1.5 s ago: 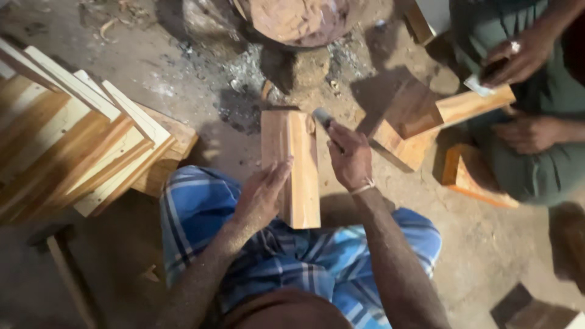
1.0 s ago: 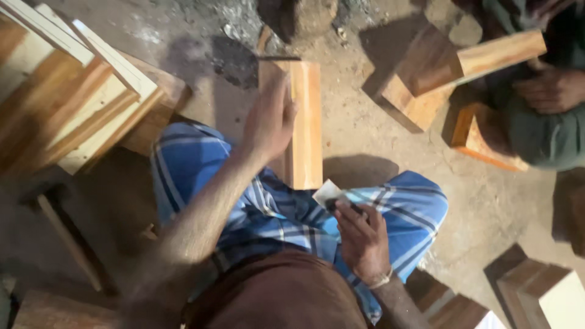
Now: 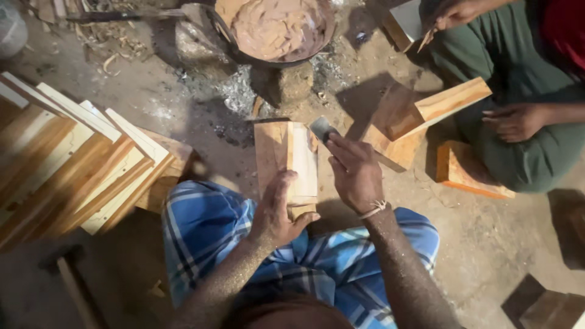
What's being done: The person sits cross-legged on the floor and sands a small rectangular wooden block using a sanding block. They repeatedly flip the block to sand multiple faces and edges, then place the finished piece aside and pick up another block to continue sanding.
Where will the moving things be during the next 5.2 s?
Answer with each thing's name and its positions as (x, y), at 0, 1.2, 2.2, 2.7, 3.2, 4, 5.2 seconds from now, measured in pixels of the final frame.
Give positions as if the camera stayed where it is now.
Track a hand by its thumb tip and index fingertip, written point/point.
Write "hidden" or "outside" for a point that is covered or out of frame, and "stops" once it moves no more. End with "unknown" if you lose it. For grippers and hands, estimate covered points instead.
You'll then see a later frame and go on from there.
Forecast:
rectangular wooden block: (301, 164) (303, 160) (301, 158) (303, 160) (284, 138) (301, 180) (301, 180)
metal scraper with dark handle: (324, 132) (319, 141) (330, 202) (352, 183) (355, 130) (344, 51) (325, 132)
left hand: (315, 216)/(288, 175) (298, 214)/(312, 178) (302, 200)/(297, 164) (300, 212)/(296, 169) (285, 181)/(256, 148) (311, 176)/(287, 150) (289, 160)/(287, 148)
right hand: (331, 158)/(328, 142) (333, 170)/(331, 148) (324, 238)/(330, 214) (387, 202)/(357, 186) (379, 156)/(361, 132) (366, 80)/(353, 59) (333, 155)/(323, 140)

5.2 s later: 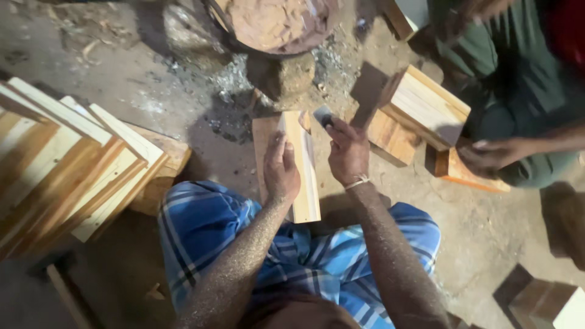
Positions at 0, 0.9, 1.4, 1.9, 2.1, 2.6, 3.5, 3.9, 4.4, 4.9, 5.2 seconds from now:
rectangular wooden block: (300, 166) (310, 158) (300, 169) (298, 168) (298, 168) (308, 159) (310, 160) (320, 162) (318, 162) stops
metal scraper with dark handle: (324, 117) (373, 220) (307, 133) (319, 166) (328, 234) (360, 201) (335, 202) (376, 212) (334, 131) (338, 155) (354, 208)
left hand: (288, 146)/(285, 134) (308, 169)/(322, 132) (269, 180)/(286, 152) (274, 189)/(283, 156) (287, 152)/(281, 124) (319, 193)/(303, 165) (308, 208)/(291, 166) (316, 173)/(332, 132) (311, 217)/(321, 177) (315, 213)/(311, 165) (302, 204)/(308, 166)
right hand: (332, 141)/(323, 125) (375, 250)/(377, 230) (317, 161)/(317, 141) (335, 192)/(330, 178) (340, 260)/(332, 247) (361, 230)/(365, 206) (357, 233)/(342, 217) (380, 240)/(384, 217) (348, 163)/(342, 142) (369, 190)/(348, 170) (357, 243)/(355, 222)

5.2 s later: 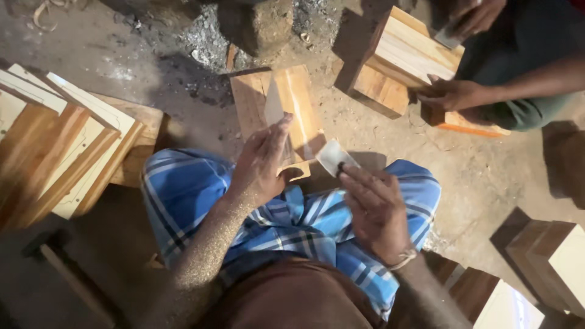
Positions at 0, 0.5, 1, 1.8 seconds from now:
rectangular wooden block: (293, 115) (295, 114) (297, 115) (226, 94)
metal scraper with dark handle: (336, 161) (344, 149) (328, 120) (356, 169)
left hand: (284, 163)/(285, 120) (300, 170)/(284, 120) (302, 171)/(281, 119) (199, 106)/(193, 81)
right hand: (342, 197)/(338, 175) (384, 174)/(356, 156) (357, 154)/(345, 135) (368, 186)/(357, 192)

